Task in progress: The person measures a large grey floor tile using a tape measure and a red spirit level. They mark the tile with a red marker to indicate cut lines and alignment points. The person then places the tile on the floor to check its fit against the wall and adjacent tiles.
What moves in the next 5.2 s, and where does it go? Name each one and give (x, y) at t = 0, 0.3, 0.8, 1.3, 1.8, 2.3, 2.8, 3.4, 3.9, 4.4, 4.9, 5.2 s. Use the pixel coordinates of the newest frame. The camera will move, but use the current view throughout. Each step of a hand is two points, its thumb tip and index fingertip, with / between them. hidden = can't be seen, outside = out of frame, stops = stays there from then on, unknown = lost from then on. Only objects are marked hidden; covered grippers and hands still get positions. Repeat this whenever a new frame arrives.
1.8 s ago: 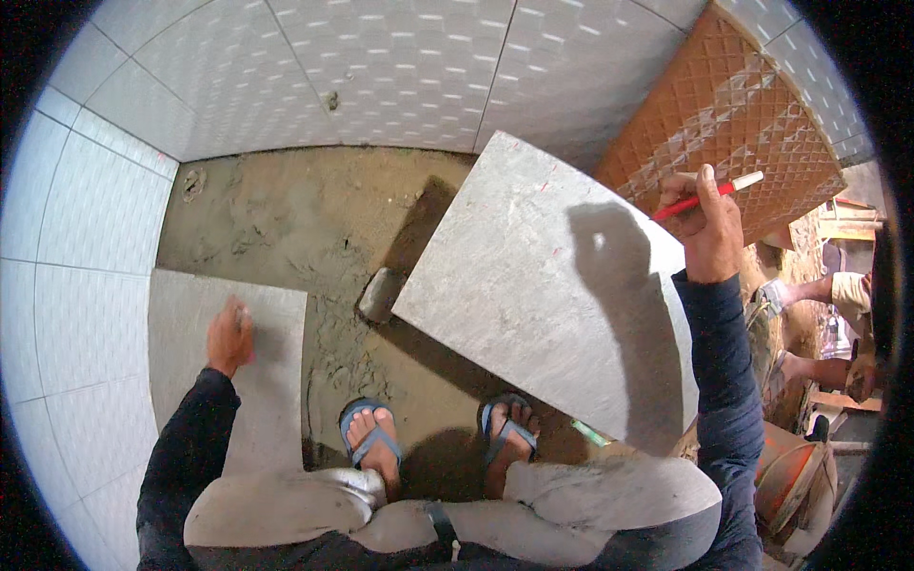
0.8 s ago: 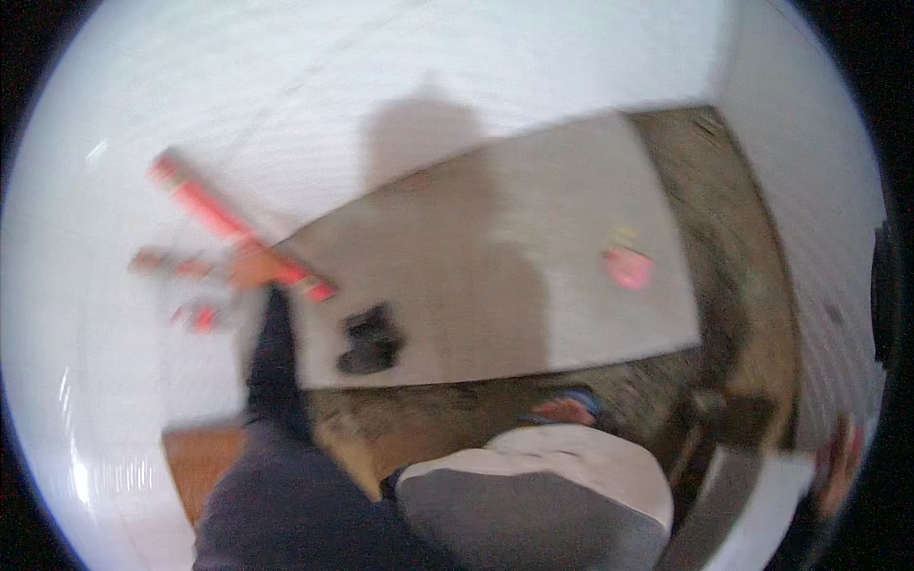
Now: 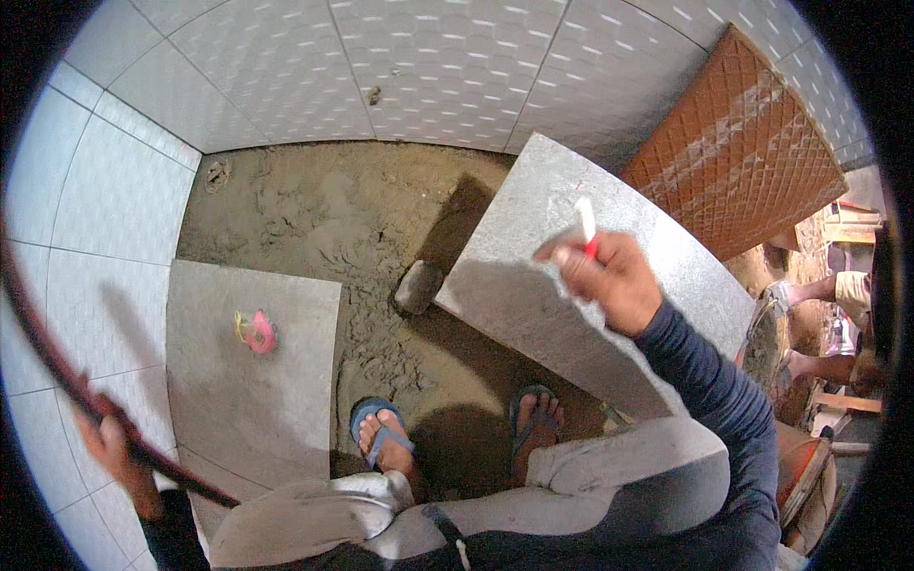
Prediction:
pink and green tape measure: (260, 333) (260, 333) (260, 333) (260, 333) (260, 333) (260, 333) (260, 333) (260, 333) (264, 338) (481, 341) (434, 212) (459, 162)
red marker with white cap: (590, 236) (591, 301) (595, 315) (523, 373) (579, 340) (564, 327) (588, 320) (547, 324) (544, 333) (541, 309) (650, 242) (654, 221)
red spirit level: (89, 403) (234, 198) (362, 211) (491, 205) (97, 354) (126, 424) (114, 414) stops
left hand: (108, 412)/(89, 383) (214, 305)/(183, 247) (280, 288)/(265, 247) (451, 239)/(437, 201) (86, 344)/(85, 344) (81, 409)/(95, 455) (88, 409)/(90, 443) (255, 342)/(232, 320) (261, 317)/(258, 311) (517, 333)/(523, 249) (472, 215)/(469, 218) (498, 163)/(491, 166)
right hand: (562, 253)/(549, 265) (566, 316)/(578, 336) (576, 329)/(583, 342) (515, 387)/(528, 390) (553, 353)/(552, 357) (540, 341)/(549, 349) (556, 333)/(560, 338) (525, 341)/(525, 343) (525, 346)/(528, 351) (522, 328)/(518, 326) (622, 263)/(620, 259) (629, 236)/(632, 228)

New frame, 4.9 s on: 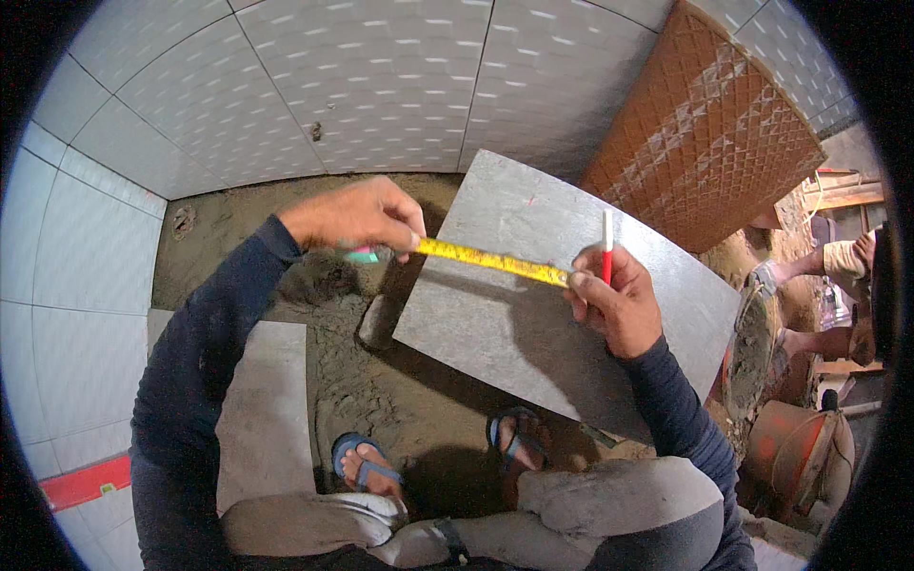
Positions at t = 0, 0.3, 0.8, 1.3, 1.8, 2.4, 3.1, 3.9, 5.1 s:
pink and green tape measure: (366, 253) (393, 193) (422, 166) (420, 161) stops
red marker with white cap: (607, 251) (611, 226) (596, 190) (613, 187) (593, 183) (591, 182) (592, 184) (591, 185) (661, 189)
left hand: (411, 248)/(411, 250) (437, 187)/(432, 191) (459, 161)/(457, 164) (456, 156)/(454, 160) (455, 155)/(454, 160) (458, 156)/(466, 157) (460, 159)/(468, 158) (458, 158)/(467, 159) (452, 156)/(463, 159)
right hand: (578, 278)/(577, 274) (585, 247)/(588, 237) (587, 213)/(596, 205) (604, 213)/(610, 200) (591, 205)/(593, 192) (584, 205)/(590, 191) (584, 204)/(592, 195) (582, 206)/(592, 195) (659, 164)/(627, 196)

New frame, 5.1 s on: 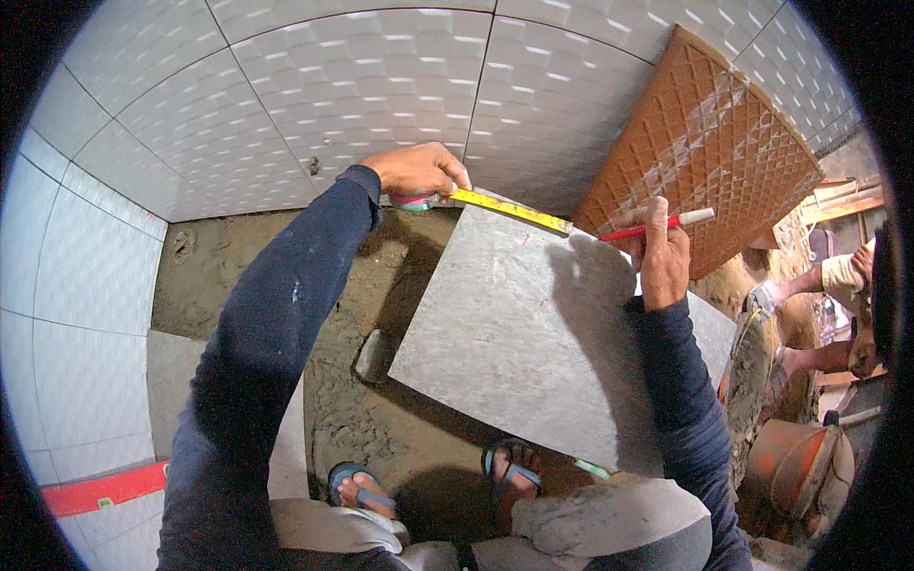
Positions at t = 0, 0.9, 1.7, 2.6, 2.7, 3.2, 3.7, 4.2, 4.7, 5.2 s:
pink and green tape measure: (413, 200) (412, 200) (384, 264) (382, 260) (380, 259) (395, 211) (418, 195) (421, 196) (410, 195) (418, 198)
red marker with white cap: (657, 226) (627, 214) (651, 246) (646, 255) (644, 255) (651, 247) (652, 250) (638, 229) (619, 214) (619, 214)
left hand: (449, 192)/(460, 194) (450, 194)/(459, 194) (422, 266)/(425, 268) (421, 265)/(427, 269) (417, 265)/(425, 269) (434, 211)/(441, 210) (449, 197)/(463, 198) stops
right hand: (655, 200)/(623, 233) (604, 208)/(599, 217) (630, 234)/(626, 245) (622, 246)/(616, 255) (620, 246)/(615, 255) (628, 239)/(622, 247) (629, 239)/(624, 250) (613, 219)/(608, 230) (594, 214)/(596, 223) (592, 214)/(594, 224)

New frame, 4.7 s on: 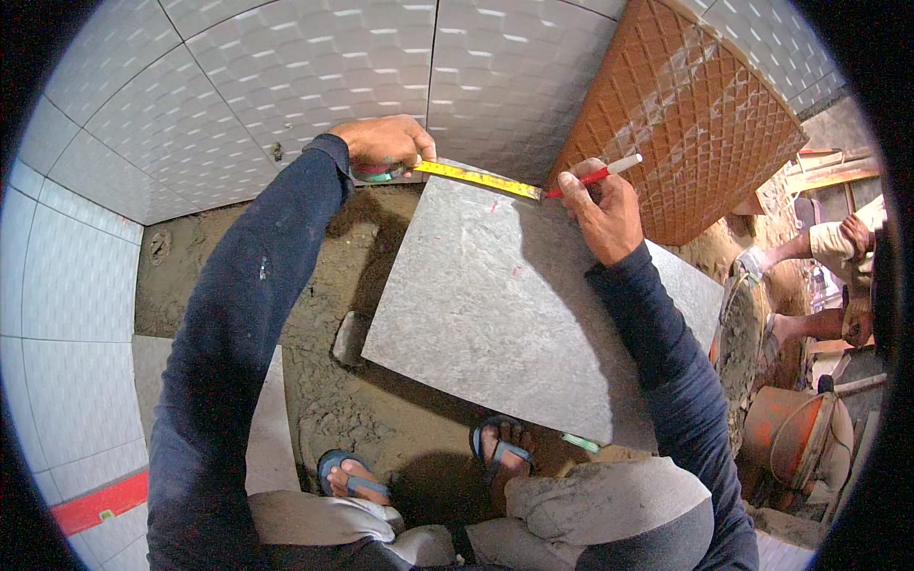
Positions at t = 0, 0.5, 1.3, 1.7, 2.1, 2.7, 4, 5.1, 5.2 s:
pink and green tape measure: (377, 173) (385, 175) (382, 175) (384, 175) (386, 175) (380, 183) (364, 205) (351, 243) (353, 241)
red marker with white cap: (593, 177) (592, 177) (591, 173) (575, 138) (592, 153) (611, 174) (615, 190) (602, 217) (601, 218)
left hand: (413, 169)/(420, 172) (419, 170)/(427, 172) (415, 170)/(427, 171) (417, 171)/(430, 172) (417, 173)/(431, 170) (414, 184)/(425, 183) (400, 206)/(410, 205) (387, 244)/(392, 246) (388, 244)/(393, 247)
right hand: (566, 178)/(569, 188) (564, 178)/(567, 189) (564, 173)/(567, 185) (543, 142)/(548, 155) (564, 147)/(560, 159) (584, 163)/(579, 175) (587, 181)/(583, 190) (573, 209)/(569, 219) (569, 210)/(566, 218)

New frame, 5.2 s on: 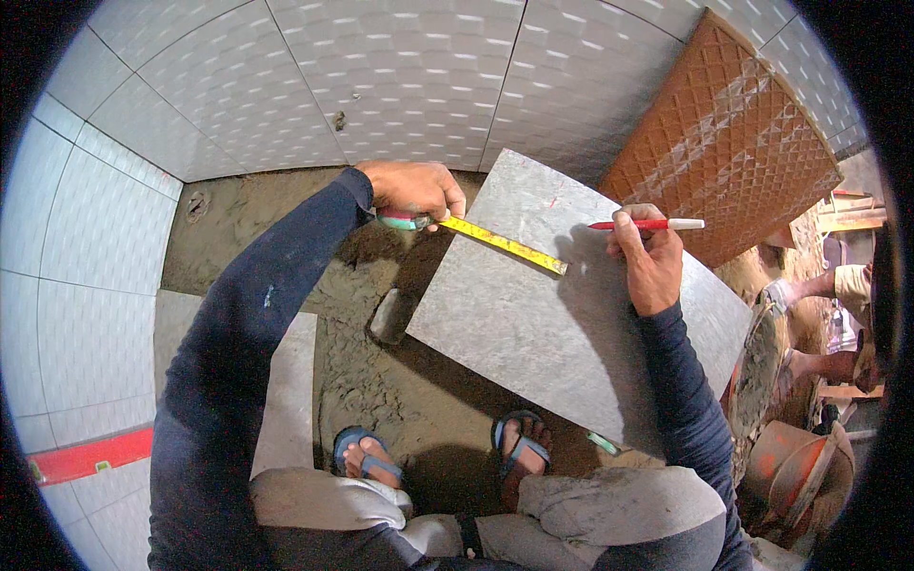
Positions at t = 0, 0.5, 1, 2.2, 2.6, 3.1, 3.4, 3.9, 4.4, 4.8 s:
pink and green tape measure: (403, 218) (423, 169) (440, 157) (439, 160) (438, 160) (440, 160) (438, 159) (441, 159) (439, 159) (431, 164)
red marker with white cap: (647, 224) (652, 213) (658, 218) (654, 218) (653, 218) (652, 213) (604, 149) (570, 149) (581, 151) (637, 173)
left hand: (438, 226)/(441, 229) (457, 173)/(467, 173) (470, 160)/(481, 160) (469, 163)/(484, 163) (469, 165)/(483, 164) (469, 164)/(482, 164) (469, 163)/(481, 164) (471, 162)/(482, 164) (470, 163)/(481, 164) (465, 169)/(477, 169)
right hand: (619, 213)/(614, 221) (628, 202)/(620, 211) (637, 205)/(630, 214) (633, 206)/(627, 216) (631, 205)/(627, 214) (632, 198)/(626, 207) (576, 148)/(575, 157) (544, 151)/(546, 161) (554, 149)/(554, 154) (614, 163)/(607, 165)

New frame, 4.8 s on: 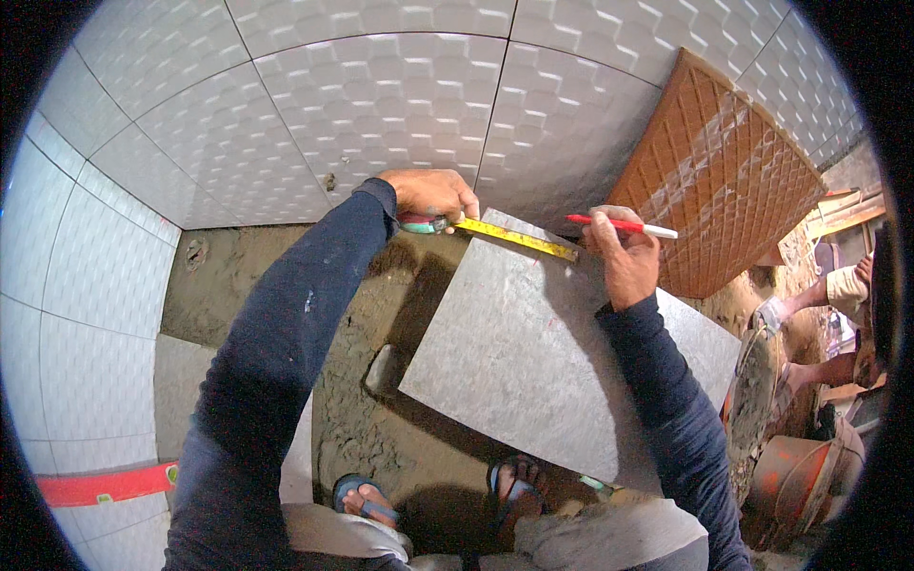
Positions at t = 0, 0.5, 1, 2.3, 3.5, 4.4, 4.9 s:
pink and green tape measure: (423, 223) (404, 261) (391, 282) (394, 280) (397, 279) (397, 279) (306, 347)
red marker with white cap: (621, 224) (643, 267) (641, 279) (533, 278) (582, 266) (519, 276) (653, 264)
left hand: (455, 227)/(467, 226) (435, 269)/(448, 271) (425, 289)/(432, 293) (429, 289)/(434, 293) (427, 289)/(440, 289) (431, 290)/(437, 292) (349, 311)/(346, 345)
right hand: (599, 216)/(593, 218) (621, 254)/(614, 257) (619, 266)/(612, 269) (505, 284)/(506, 280) (558, 259)/(553, 263) (493, 282)/(499, 283) (627, 248)/(621, 248)

